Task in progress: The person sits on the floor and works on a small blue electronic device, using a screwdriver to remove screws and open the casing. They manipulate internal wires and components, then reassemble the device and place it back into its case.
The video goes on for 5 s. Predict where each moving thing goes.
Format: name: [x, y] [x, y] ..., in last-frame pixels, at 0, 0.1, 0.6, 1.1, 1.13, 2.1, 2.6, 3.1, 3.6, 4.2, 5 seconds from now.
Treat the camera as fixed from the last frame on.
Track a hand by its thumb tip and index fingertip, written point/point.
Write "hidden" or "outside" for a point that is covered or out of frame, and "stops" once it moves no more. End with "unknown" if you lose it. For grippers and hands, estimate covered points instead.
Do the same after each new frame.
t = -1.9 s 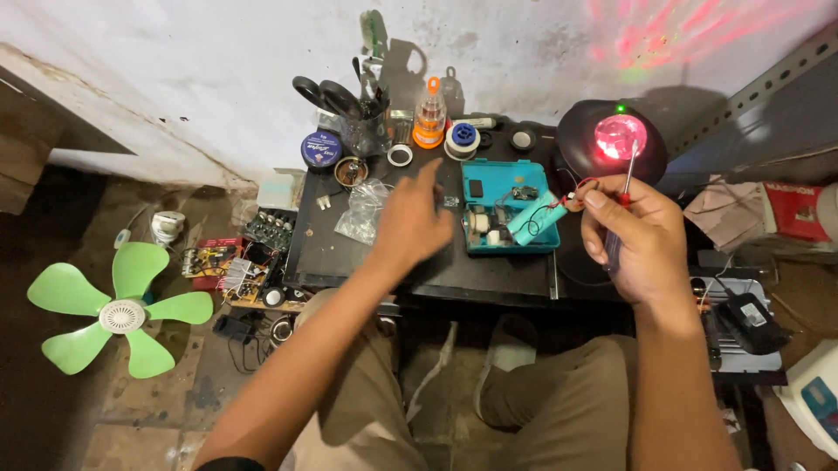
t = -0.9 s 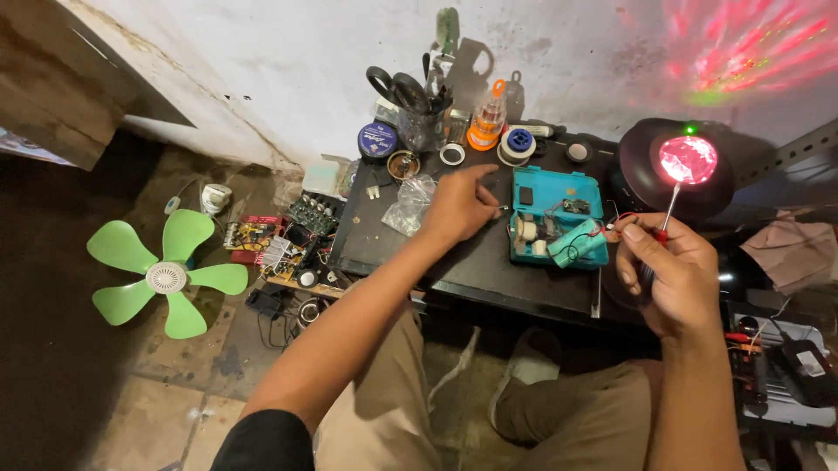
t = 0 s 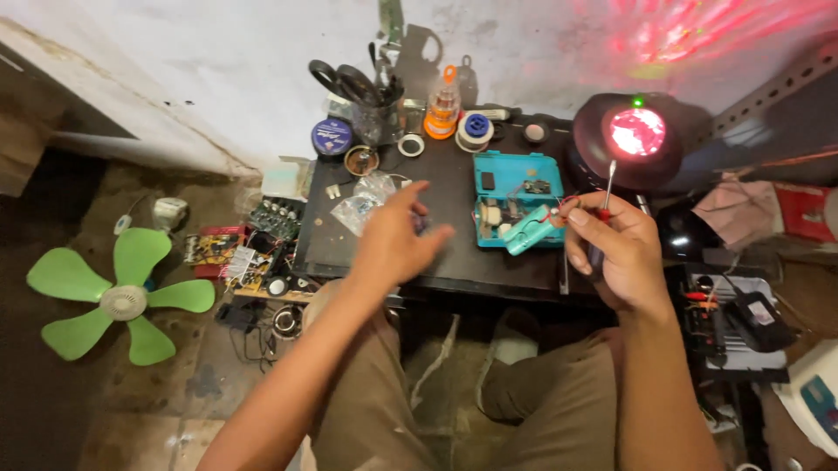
teal plastic device casing: [517, 200] [517, 200] [519, 201] [489, 160] [486, 157] stops
mint green battery pack with wires: [529, 230] [525, 235] [558, 239] [552, 241] [549, 241] [492, 250] [494, 241] [499, 243] [497, 243] [500, 253] [490, 255]
red and clear handled screwdriver: [604, 213] [614, 214] [646, 221] [632, 218] [630, 216] [567, 230] [543, 242] [530, 234] stops
left hand: [444, 233]/[426, 186] [490, 255]/[452, 189] [489, 178]/[471, 171] [453, 144]/[442, 134] [452, 142]/[441, 132] [491, 212]/[496, 201] [508, 252]/[506, 247] [505, 254]/[503, 255] [504, 261]/[508, 264] [512, 255]/[512, 245] [515, 245]/[516, 245]
right hand: [571, 208]/[564, 205] [585, 209]/[575, 206] [618, 218]/[609, 214] [605, 213]/[589, 213] [601, 214]/[585, 214] [534, 229]/[529, 229] [514, 251]/[515, 247] [526, 251]/[531, 225] [533, 267]/[530, 254] [531, 256]/[527, 251] [524, 241]/[525, 237]

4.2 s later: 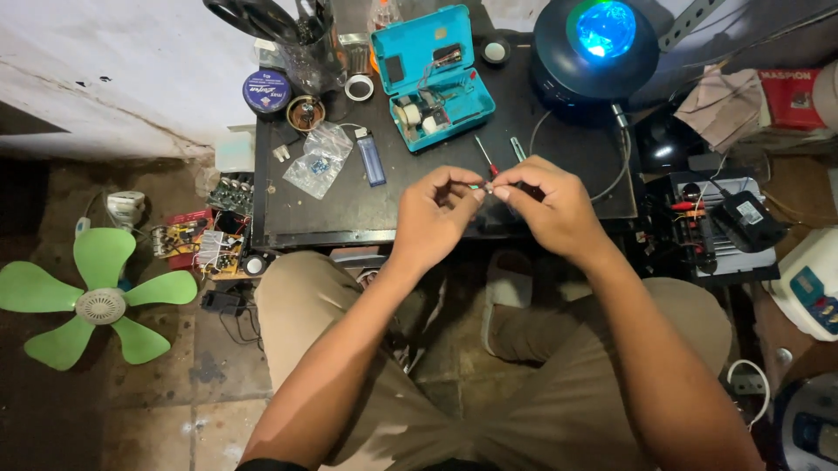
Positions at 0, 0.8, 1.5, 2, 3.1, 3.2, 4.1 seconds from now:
left hand: [478, 192]/[477, 182] [478, 180]/[480, 180] [483, 183]/[483, 182] [483, 179]/[481, 179] [483, 179]/[480, 161] [487, 180]/[483, 153] [488, 177]/[489, 184]
right hand: [499, 190]/[495, 186] [490, 175]/[490, 170] [493, 174]/[491, 176] [494, 166]/[489, 168] [503, 159]/[494, 156] [500, 161]/[491, 158] [497, 164]/[487, 163]

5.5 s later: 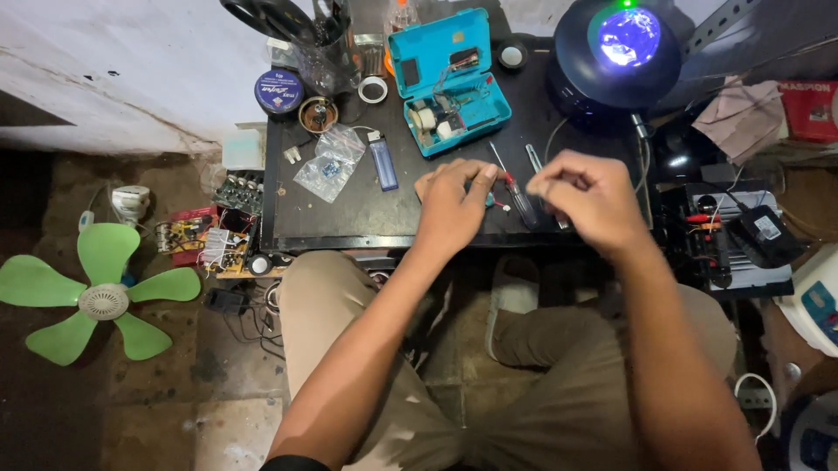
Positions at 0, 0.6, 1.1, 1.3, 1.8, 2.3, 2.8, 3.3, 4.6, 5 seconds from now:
mint green battery pack with wires: [484, 199] [484, 202] [484, 202] [483, 203] [482, 201] [482, 200] [466, 198] [472, 203] [471, 204] [465, 204]
left hand: [493, 168]/[499, 184] [496, 168]/[498, 167] [499, 171]/[502, 168] [496, 171]/[500, 167] [485, 174]/[494, 169] [490, 169]/[490, 160] [499, 193]/[499, 183] [477, 172]/[477, 160] [467, 174]/[462, 139] [454, 166]/[449, 132]
right hand: [536, 185]/[530, 185] [520, 237]/[518, 216] [494, 187]/[500, 179] [504, 189]/[501, 188] [505, 184]/[503, 194] [509, 186]/[507, 194] [511, 172]/[508, 193] [497, 187]/[491, 171] [499, 183]/[494, 176] [477, 220]/[470, 189]

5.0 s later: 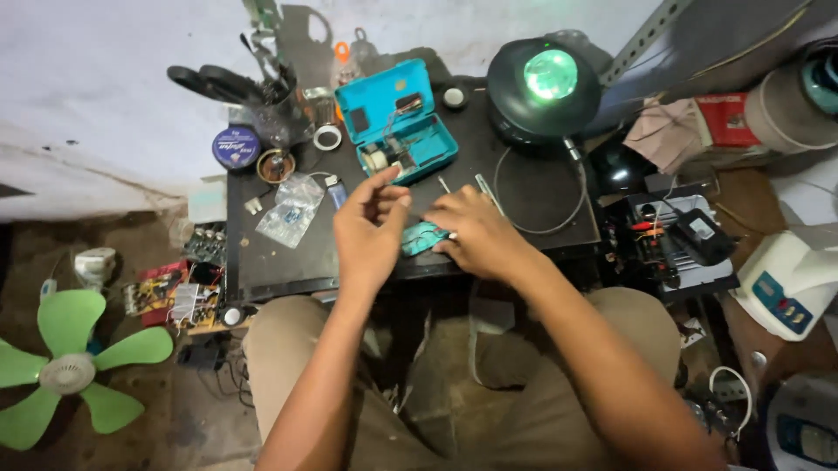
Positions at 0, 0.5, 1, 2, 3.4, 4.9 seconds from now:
teal plastic device casing: [397, 124] [397, 124] [397, 124] [391, 130] [398, 134] [406, 186]
mint green battery pack with wires: [423, 237] [482, 193] [511, 188] [504, 192] stops
left hand: [405, 204]/[396, 173] [362, 188]/[343, 159] [336, 182]/[315, 155] [323, 179]/[304, 155] [353, 110]/[366, 119] [355, 167]/[380, 159]
right hand: [436, 251]/[425, 222] [484, 216]/[496, 193] [512, 209]/[533, 206] [427, 115]/[418, 92] [423, 120]/[419, 112] [469, 162]/[454, 150]

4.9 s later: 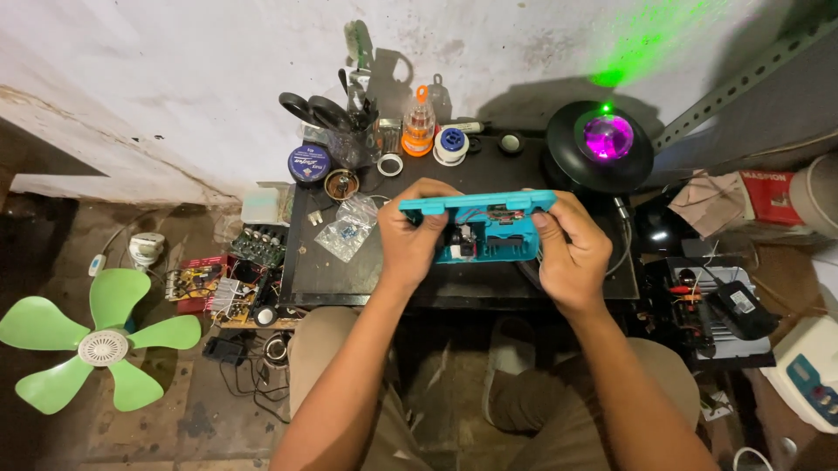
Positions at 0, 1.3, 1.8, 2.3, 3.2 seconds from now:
teal plastic device casing: [481, 225] [463, 260] [447, 249] stops
left hand: [444, 203]/[460, 198] [449, 230]/[455, 229] [429, 226]/[427, 222] stops
right hand: [538, 211]/[525, 198] [488, 218]/[478, 213] [481, 210]/[484, 204] [446, 222]/[461, 220] [452, 222]/[461, 219]

